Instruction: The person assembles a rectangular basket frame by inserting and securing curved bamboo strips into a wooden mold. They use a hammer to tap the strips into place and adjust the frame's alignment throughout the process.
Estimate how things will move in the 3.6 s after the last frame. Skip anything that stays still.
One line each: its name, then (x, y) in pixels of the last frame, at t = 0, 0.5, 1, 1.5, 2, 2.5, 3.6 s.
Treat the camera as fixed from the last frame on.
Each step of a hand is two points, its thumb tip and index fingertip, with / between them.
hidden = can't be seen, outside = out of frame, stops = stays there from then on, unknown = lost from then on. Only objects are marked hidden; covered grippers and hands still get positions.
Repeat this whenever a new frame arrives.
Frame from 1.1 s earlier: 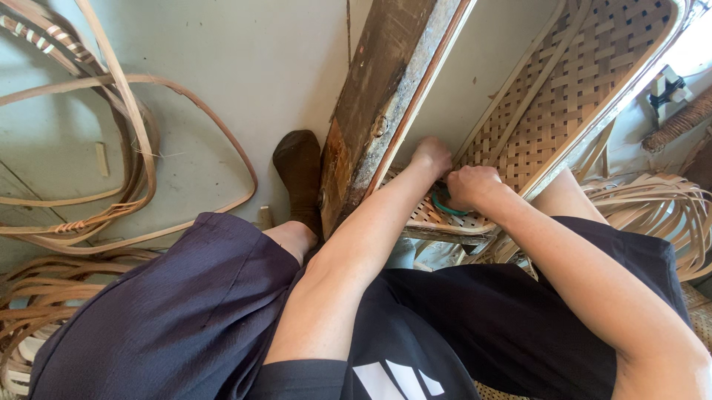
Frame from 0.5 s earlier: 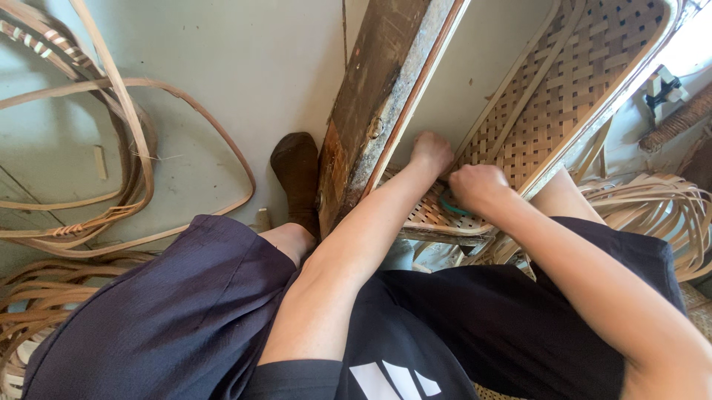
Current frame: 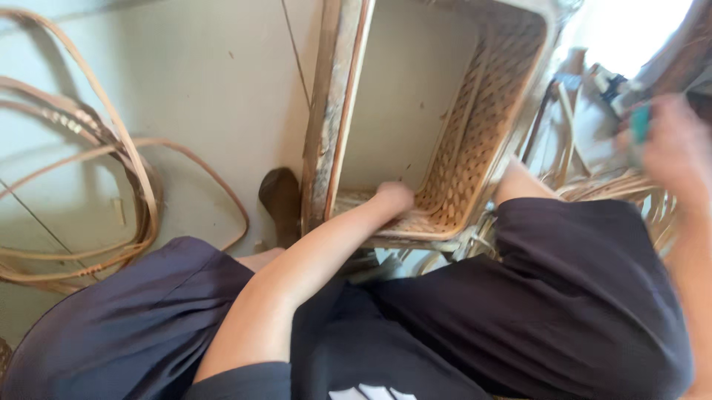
wooden mold with woven basket: (428, 122) (428, 122) (428, 122) (428, 122) (428, 122) (288, 43) (324, 147)
teal-handled scissors: (639, 122) (545, 157) stops
bent bamboo strip loop: (467, 111) (467, 111) (401, 92) (467, 118) outside (613, 106) (613, 106)
small dark metal tool: hidden hidden hidden hidden hidden (437, 199) (513, 84)
left hand: (406, 204)/(406, 204) (435, 185)/(413, 203) (425, 188)/(409, 199) (406, 153)/(397, 119) (387, 223)/(399, 177) (274, 200)/(274, 190) outside
right hand: (621, 137)/(635, 125) (539, 92)/(539, 73) (407, 126)/(417, 124) (414, 221)/(423, 209) (601, 197)/(602, 181) (459, 178)/(467, 169) (531, 79)/(528, 61)

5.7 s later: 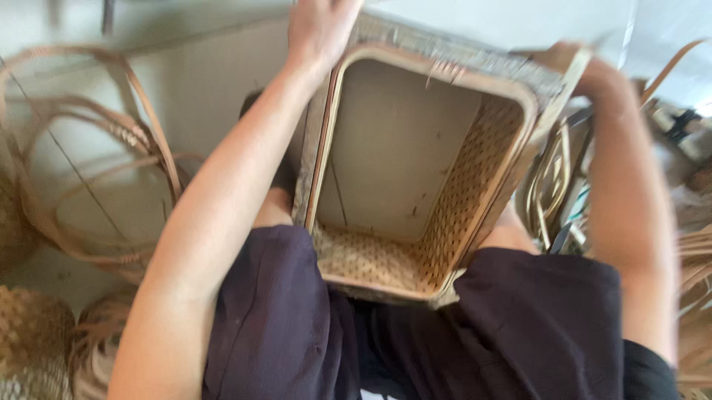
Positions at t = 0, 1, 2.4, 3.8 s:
wooden mold with woven basket: hidden (395, 146) (347, 166) (385, 183)
small dark metal tool: (536, 54) hidden (569, 87) (497, 159)
right hand: (513, 81)/(530, 77) (545, 49)/(548, 19) (568, 47)/(565, 21) (467, 174)/(511, 138)

